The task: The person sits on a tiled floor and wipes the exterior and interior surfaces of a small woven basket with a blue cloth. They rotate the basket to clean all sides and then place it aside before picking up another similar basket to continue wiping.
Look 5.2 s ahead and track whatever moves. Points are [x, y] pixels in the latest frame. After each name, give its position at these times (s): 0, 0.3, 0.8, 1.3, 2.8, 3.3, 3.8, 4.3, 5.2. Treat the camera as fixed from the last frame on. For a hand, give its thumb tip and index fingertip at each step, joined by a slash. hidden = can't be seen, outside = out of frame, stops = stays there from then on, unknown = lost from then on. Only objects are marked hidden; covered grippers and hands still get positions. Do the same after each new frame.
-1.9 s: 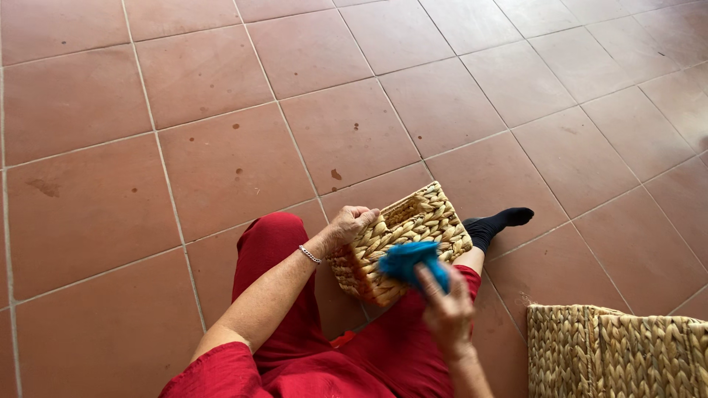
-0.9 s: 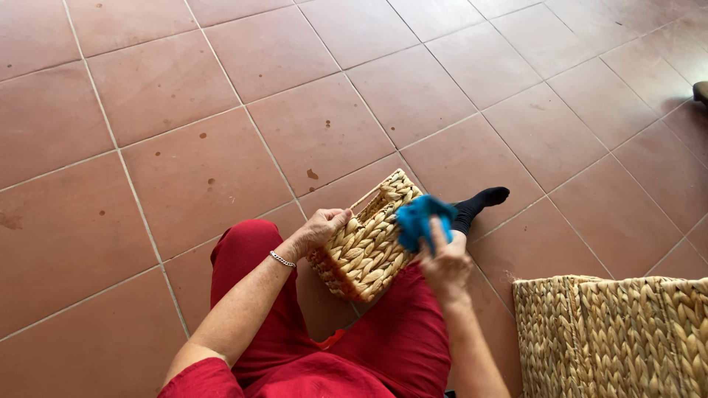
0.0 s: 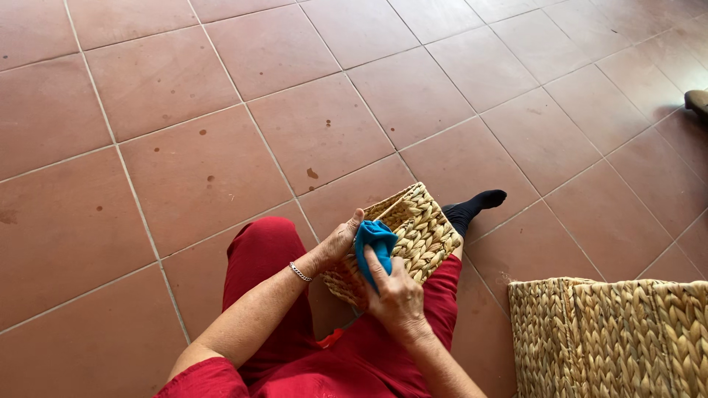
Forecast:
blue cloth: [375, 245] [450, 207] [384, 274] [436, 253] [360, 271] [408, 259] [402, 246] [335, 257] [403, 231]
small woven basket: [400, 241] [384, 253] [394, 251] [387, 244] [308, 247] [340, 253] [351, 259] [364, 255] [358, 269]
left hand: [359, 211]/[374, 236] [376, 226]/[370, 246] [379, 219]/[376, 222] [392, 205]/[372, 211] [322, 213]/[313, 209] [350, 220]/[339, 228] [309, 231]/[309, 231] [316, 231]/[312, 243] [315, 253]/[312, 268]
right hand: [366, 279]/[372, 247] [445, 223]/[457, 199] [392, 292]/[399, 266] [432, 268]/[454, 250] [363, 289]/[372, 261] [414, 281]/[429, 255] [400, 256]/[410, 239] [339, 287]/[338, 266] [396, 252]/[400, 235]

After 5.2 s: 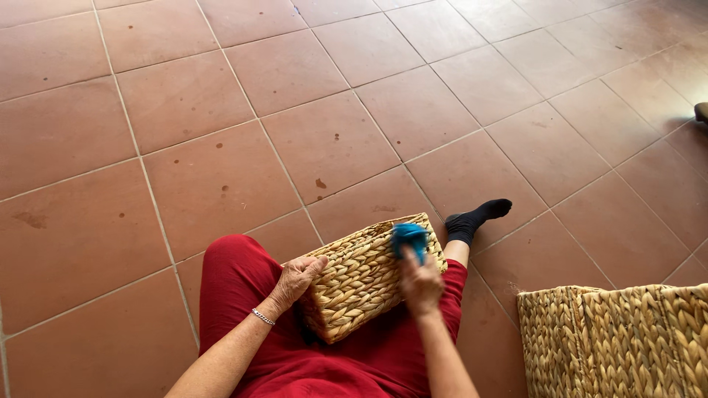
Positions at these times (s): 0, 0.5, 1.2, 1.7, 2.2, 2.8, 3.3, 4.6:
blue cloth: [409, 240] [325, 285] [387, 258] [437, 240] [334, 265] [364, 266] [431, 246] [336, 295]
small woven basket: [365, 276] [376, 264] [364, 273] [367, 273] [377, 268] [372, 276] [361, 279] [372, 273]
left hand: [322, 260]/[320, 275] [312, 247]/[320, 264] [318, 251]/[321, 253] [324, 253]/[324, 261] [315, 250]/[322, 257] [320, 260]/[320, 268] [320, 263]/[321, 272] [315, 266]/[317, 273]
right hand: [403, 260]/[406, 244] [333, 313]/[326, 296] [378, 284]/[381, 265] [421, 254]/[428, 240] [340, 292]/[335, 274] [357, 294]/[359, 273] [423, 257]/[435, 242] [348, 312]/[345, 292]

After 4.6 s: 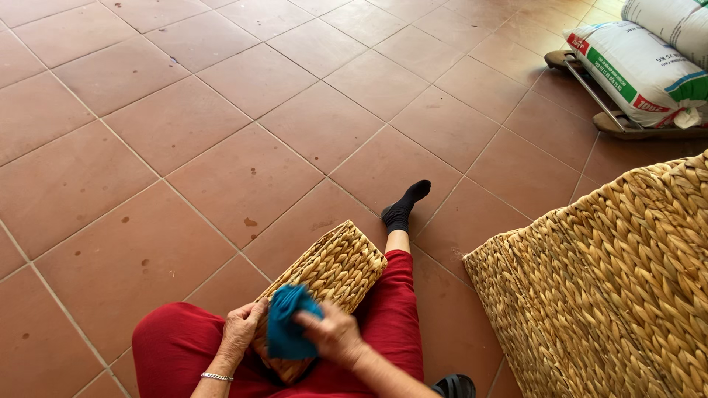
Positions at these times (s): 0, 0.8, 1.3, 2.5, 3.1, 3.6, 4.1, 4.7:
blue cloth: [291, 320] [263, 302] [342, 251] [315, 295] [280, 346] [387, 259] [318, 307] [386, 262]
small woven basket: [324, 285] [319, 284] [308, 291] [316, 285] [316, 285] [318, 291] [312, 264] [297, 253]
left hand: [265, 300]/[270, 307] [240, 283]/[265, 292] [267, 279]/[269, 290] [245, 292]/[253, 304] [239, 296]/[249, 309] [304, 316]/[293, 317] [323, 348]/[312, 341] [277, 288]/[263, 298]
right hand: [309, 331]/[298, 313] [278, 326]/[267, 307] [345, 264]/[352, 243] [335, 307]/[328, 287] [302, 355]/[288, 343] [392, 265]/[398, 251] [328, 320]/[326, 299] [391, 266]/[399, 254]

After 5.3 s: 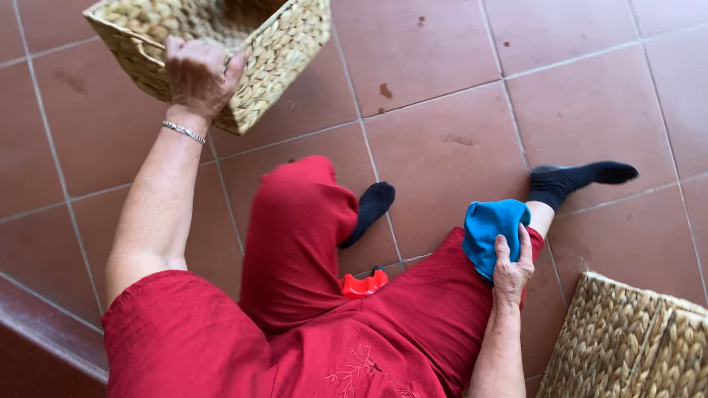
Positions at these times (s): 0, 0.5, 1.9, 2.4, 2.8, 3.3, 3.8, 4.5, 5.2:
blue cloth: [493, 232] [498, 232] outside outside outside [610, 257] [506, 177] [389, 195] [394, 191]
small woven basket: [216, 46] [163, 89] hidden hidden hidden [172, 110] stops
small woven basket: hidden hidden outside outside outside [461, 201] [413, 179] [437, 193] [442, 190]
left hand: [243, 56]/[224, 72] [177, 157]/[162, 145] outside outside outside [419, 180]/[408, 113] [370, 158]/[352, 133] [356, 190]/[367, 181] [358, 185]/[368, 175]
right hand: [501, 236]/[520, 224] [504, 236]/[524, 223] outside outside outside [634, 283]/[628, 268] [500, 191]/[537, 178] [392, 224]/[392, 203] [400, 218]/[399, 198]

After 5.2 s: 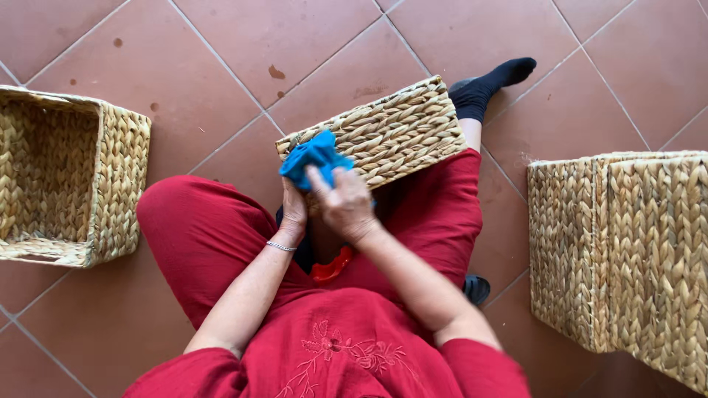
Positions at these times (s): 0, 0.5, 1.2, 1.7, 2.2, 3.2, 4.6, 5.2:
blue cloth: [313, 159] [333, 140] [310, 163] [426, 109] [413, 88] [353, 122] [375, 110] [445, 107]
left hand: [286, 168]/[295, 155] [286, 165]/[299, 157] [290, 165]/[298, 152] [287, 135]/[278, 120] [294, 137]/[279, 124] [291, 143]/[277, 126] [292, 137]/[279, 121] [292, 149]/[279, 131]
right hand: [332, 183]/[321, 163] [340, 168]/[338, 144] [337, 190]/[329, 165] [412, 136]/[431, 112] [412, 103]/[418, 77] [357, 151]/[365, 125] [369, 133]/[384, 107] [436, 129]/[461, 107]

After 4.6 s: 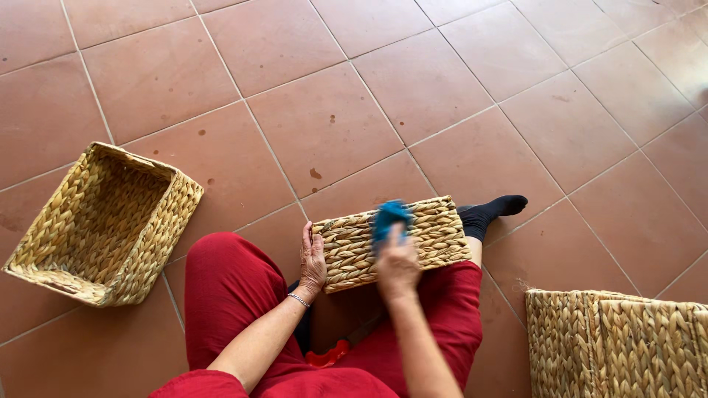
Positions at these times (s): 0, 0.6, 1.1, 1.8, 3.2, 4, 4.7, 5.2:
blue cloth: [392, 223] [451, 232] [413, 261] [422, 218] [465, 235] [402, 237] [375, 221] [415, 195]
small woven basket: [389, 243] [379, 249] [380, 252] [378, 251] [383, 240] [399, 234] [372, 233] [366, 236]
left hand: [317, 232]/[309, 217] [314, 242]/[307, 225] [309, 246]/[302, 229] [308, 244]/[302, 228] [313, 231]/[318, 226] [328, 217]/[318, 210] [317, 212]/[317, 206] [305, 209]/[316, 208]
right hand: [383, 241]/[399, 223] [442, 249]/[465, 235] [424, 274]/[440, 254] [426, 236]/[435, 216] [464, 230]/[463, 229] [406, 254]/[422, 225] [372, 251]/[386, 220] [411, 214]/[428, 190]

